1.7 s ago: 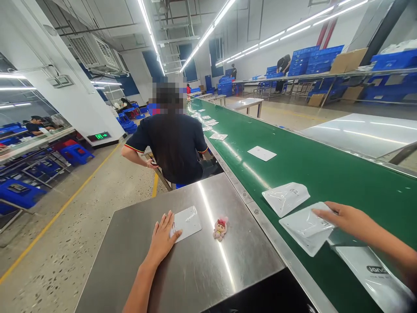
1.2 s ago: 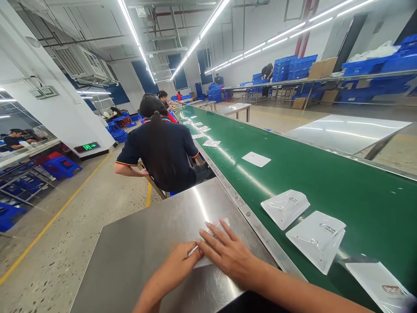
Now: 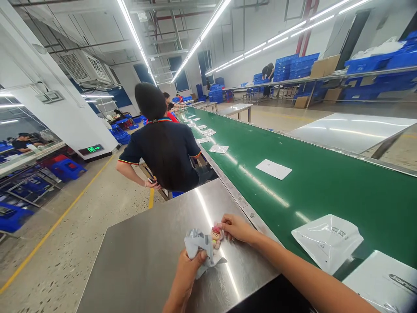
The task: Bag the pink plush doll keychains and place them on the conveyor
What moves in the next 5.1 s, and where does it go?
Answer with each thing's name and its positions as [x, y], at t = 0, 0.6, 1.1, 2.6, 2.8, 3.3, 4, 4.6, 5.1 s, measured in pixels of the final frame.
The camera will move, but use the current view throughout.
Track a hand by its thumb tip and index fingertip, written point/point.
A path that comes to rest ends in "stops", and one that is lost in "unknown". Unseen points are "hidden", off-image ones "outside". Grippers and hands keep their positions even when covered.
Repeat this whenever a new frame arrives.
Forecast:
white plastic pouch: [201, 249] [237, 246] [285, 207] hidden hidden hidden hidden hidden hidden
stack of white plastic pouches: [274, 169] [274, 169] [274, 169] [256, 165] [240, 161] [242, 164] [232, 180] [232, 185] [223, 178]
white plastic pouch: [219, 149] [219, 149] [219, 149] [219, 149] [233, 138] hidden hidden hidden hidden
white plastic pouch: hidden hidden [217, 137] [217, 137] [217, 137] [217, 137] [217, 137] [217, 137] [224, 158]
left hand: [207, 250]/[208, 248] [245, 256]/[241, 246] [277, 216]/[273, 197] [229, 179]/[230, 177] [229, 179]/[230, 176] [227, 178]/[226, 175] [228, 178]/[229, 178] [227, 179]/[231, 179] [216, 176]/[220, 176]
right hand: [219, 221]/[224, 227] [245, 240]/[245, 249] [290, 201]/[293, 211] [256, 165]/[255, 163] [240, 158]/[240, 157] [243, 165]/[245, 163] [236, 177]/[239, 182] [237, 180]/[239, 187] [233, 164]/[234, 161]

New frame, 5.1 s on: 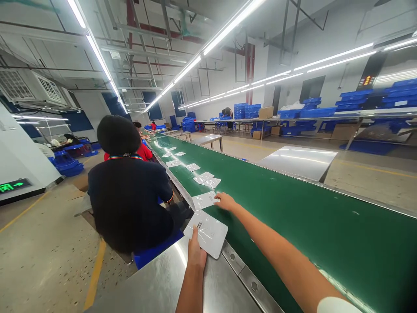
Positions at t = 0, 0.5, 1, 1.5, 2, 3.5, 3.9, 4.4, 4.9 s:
stack of white plastic pouches: [207, 233] [207, 231] [207, 232] [212, 238] [222, 250] [224, 247] [222, 246] [221, 239] [220, 240]
white plastic pouch: [205, 200] [209, 202] [215, 206] [223, 234] hidden hidden hidden hidden hidden
white plastic pouch: hidden hidden hidden hidden [222, 229] [222, 229] [222, 229] [262, 230] [250, 240]
left hand: [197, 225]/[200, 222] [197, 225]/[202, 223] [197, 225]/[201, 223] [203, 225]/[210, 222] [213, 231]/[219, 226] [209, 225]/[218, 225] [210, 226]/[219, 225] [210, 227]/[216, 225] [209, 226]/[215, 226]
right hand: [215, 203]/[215, 199] [213, 203]/[213, 199] [221, 205]/[222, 201] [228, 218]/[214, 211] [215, 234]/[194, 223] [228, 218]/[226, 221] [217, 216]/[216, 218] [247, 211]/[246, 203] unknown

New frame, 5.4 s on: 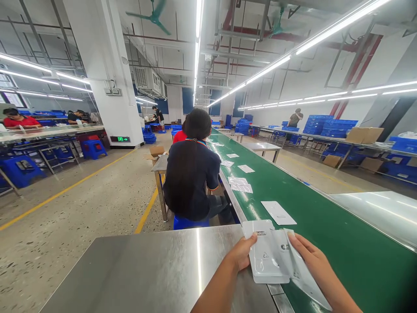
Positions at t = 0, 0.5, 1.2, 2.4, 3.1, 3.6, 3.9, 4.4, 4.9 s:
stack of white plastic pouches: [266, 253] [273, 263] [267, 254] [261, 250] [262, 253] [262, 251] [264, 249] [252, 244] [247, 241]
white plastic pouch: [301, 268] [290, 267] hidden hidden hidden hidden hidden hidden hidden
white plastic pouch: [278, 213] [278, 213] [278, 213] [334, 265] [278, 220] [274, 247] hidden hidden hidden
few white plastic pouches: [240, 184] [240, 184] [240, 184] [240, 184] [240, 184] [240, 184] [240, 184] [311, 247] [361, 276]
left hand: [256, 233]/[262, 235] [268, 246]/[269, 238] [260, 238]/[262, 233] [256, 233]/[258, 234] [255, 234]/[259, 237] unknown
right hand: [291, 235]/[285, 232] [281, 234]/[279, 229] [274, 236]/[276, 237] [303, 256]/[304, 256] [287, 226]/[283, 221] [285, 258]/[272, 257] [283, 251]/[272, 251] [274, 233]/[272, 223] [305, 259]/[295, 245]

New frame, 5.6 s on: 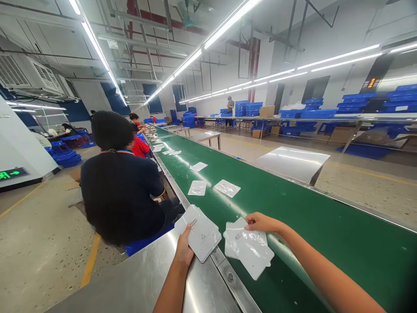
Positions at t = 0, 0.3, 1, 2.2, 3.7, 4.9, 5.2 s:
stack of white plastic pouches: [199, 233] [211, 233] [210, 236] stops
few white plastic pouches: [250, 247] [218, 228] hidden hidden hidden hidden hidden
white plastic pouch: [227, 188] [227, 188] [237, 197] hidden hidden hidden hidden
white plastic pouch: [197, 188] [197, 188] [197, 188] [213, 207] [200, 233] hidden hidden
white plastic pouch: [199, 166] [199, 166] [199, 166] [199, 166] [199, 166] [222, 192] [213, 212]
left hand: [192, 224]/[195, 221] [197, 223]/[203, 221] [200, 225]/[203, 224] [200, 224]/[202, 222] [198, 224]/[203, 222] [200, 224]/[204, 222] [202, 226]/[204, 223]
right hand: [246, 230]/[249, 228] [227, 211]/[230, 213] [232, 192]/[237, 190] [215, 201]/[214, 194] [226, 215]/[226, 210] [230, 191]/[230, 191] [228, 195]/[227, 200]

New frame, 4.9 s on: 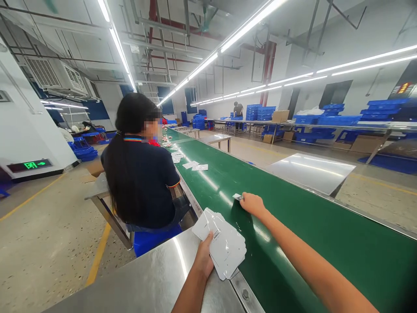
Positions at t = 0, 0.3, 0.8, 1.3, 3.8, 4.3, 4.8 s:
stack of white plastic pouches: [222, 243] [222, 244] [225, 247] [219, 248] [217, 269] [204, 279] [208, 297]
white plastic pouch: [240, 198] [238, 222] hidden hidden hidden hidden hidden
left hand: [213, 230]/[216, 228] [215, 232]/[217, 229] [217, 234]/[219, 229] [219, 236]/[220, 231] [211, 255]/[214, 250] [203, 268]/[204, 261] [220, 290]/[221, 274]
right hand: [245, 197]/[245, 197] [247, 202]/[244, 207] [227, 221]/[226, 211] [228, 240]/[223, 234] [219, 289]/[215, 292] unknown

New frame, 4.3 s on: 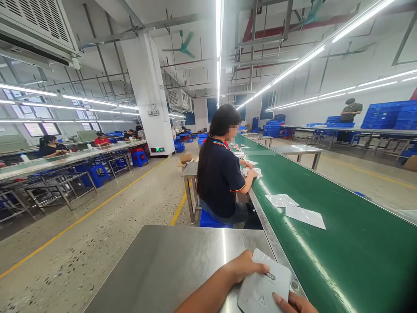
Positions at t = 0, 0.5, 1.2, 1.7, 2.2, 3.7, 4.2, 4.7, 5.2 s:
stack of white plastic pouches: [265, 285] [266, 306] outside stops
small bunch of white plastic pouches: [295, 210] [295, 210] [315, 219] hidden hidden [340, 305] outside outside outside
left hand: [269, 271]/[269, 268] [288, 307]/[290, 294] [280, 239]/[281, 237] [281, 240]/[283, 239] [280, 241]/[283, 241] [287, 270]/[285, 260] [255, 305]/[263, 290] [254, 299]/[265, 293] [256, 268]/[256, 260]

